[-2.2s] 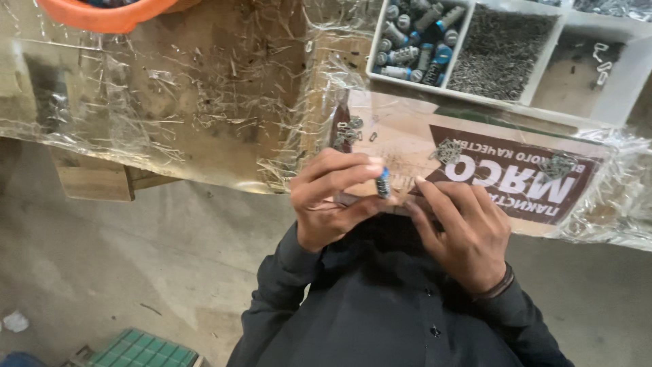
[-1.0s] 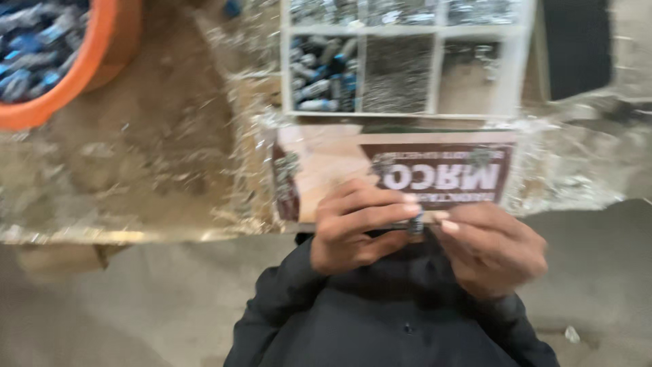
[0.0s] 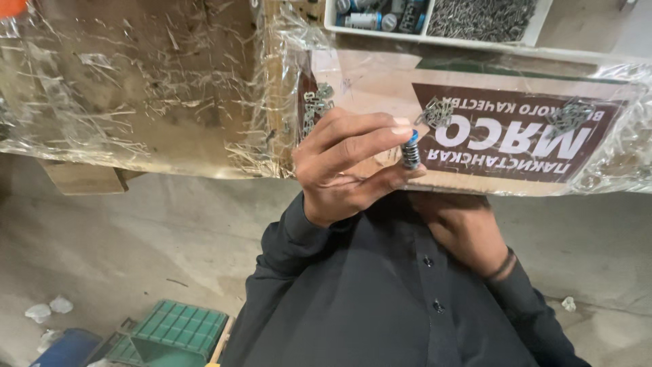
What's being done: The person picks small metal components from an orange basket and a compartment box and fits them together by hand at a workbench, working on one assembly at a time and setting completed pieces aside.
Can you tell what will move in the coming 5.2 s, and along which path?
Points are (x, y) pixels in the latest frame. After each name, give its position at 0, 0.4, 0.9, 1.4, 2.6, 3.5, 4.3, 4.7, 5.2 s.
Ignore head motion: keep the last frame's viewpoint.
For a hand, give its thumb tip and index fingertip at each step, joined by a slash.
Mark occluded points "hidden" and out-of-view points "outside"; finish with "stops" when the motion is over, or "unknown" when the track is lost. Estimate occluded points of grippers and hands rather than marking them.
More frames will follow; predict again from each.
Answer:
grey lock cylinder with blue cap: (411, 151) (410, 168) (469, 193) (482, 192) hidden (541, 152) (479, 158) (438, 146) hidden
black-headed keys on a ring: outside outside outside outside hidden (572, 140) (525, 178) (482, 172) hidden
left hand: (420, 168)/(401, 131) (418, 181)/(406, 148) (460, 204)/(472, 175) (468, 207)/(485, 172) (492, 162)/(515, 142) (505, 160)/(525, 140) (466, 167)/(480, 136) (429, 154)/(430, 130) (347, 97)/(343, 74)
right hand: (424, 221)/(412, 205) (410, 218)/(398, 206) (484, 219)/(494, 211) (487, 197)/(507, 195) unknown

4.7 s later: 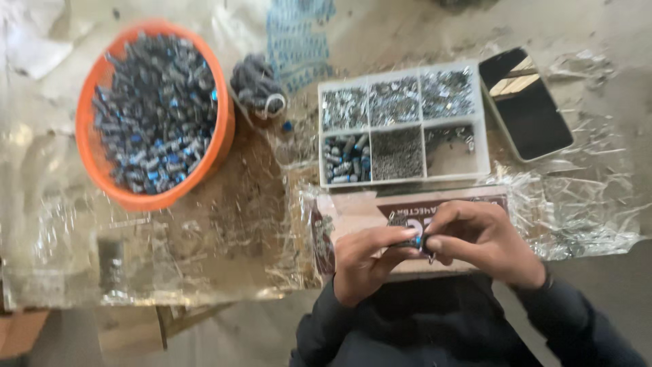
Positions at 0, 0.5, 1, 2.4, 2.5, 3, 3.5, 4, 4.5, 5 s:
grey lock cylinder with blue cap: hidden hidden hidden hidden (415, 192) (407, 165) (394, 151) stops
black-headed keys on a ring: hidden outside (647, 74) (590, 175) stops
left hand: (405, 249)/(398, 231) (346, 225)/(341, 211) (346, 219)/(347, 207) (377, 191)/(388, 180) (403, 217)/(412, 200) (403, 178)/(401, 147) (401, 164)/(387, 131) (399, 164)/(385, 138) (397, 164)/(381, 139) (399, 168)/(382, 143)
right hand: (436, 241)/(435, 234) (535, 138)/(534, 123) outside (432, 209)/(439, 177) (421, 200)/(415, 176) (418, 168)/(412, 134) (419, 131)/(421, 122) (407, 149)/(409, 140) (409, 139)/(407, 129) (417, 151)/(419, 142)

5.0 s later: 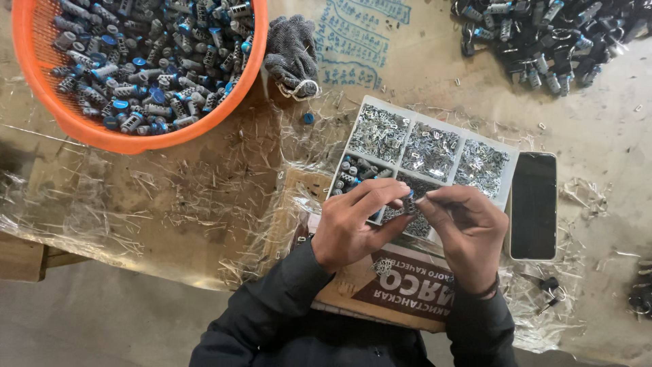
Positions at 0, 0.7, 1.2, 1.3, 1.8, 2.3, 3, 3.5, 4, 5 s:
right hand: (425, 205)/(431, 198) (428, 208)/(428, 200) (420, 210)/(431, 197) (424, 211)/(434, 194) (429, 187)/(435, 181) (427, 202)/(430, 202) (417, 206)/(425, 202) (420, 189)/(424, 185) (428, 202)/(425, 202) (433, 202)/(429, 201)

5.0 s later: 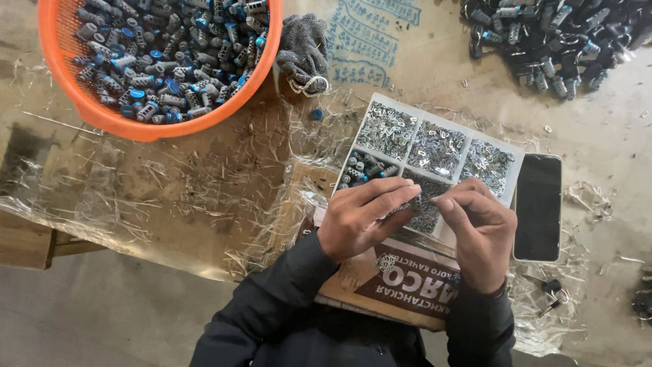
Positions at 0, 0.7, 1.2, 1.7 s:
right hand: (438, 201)/(434, 199) (427, 207)/(431, 199) stops

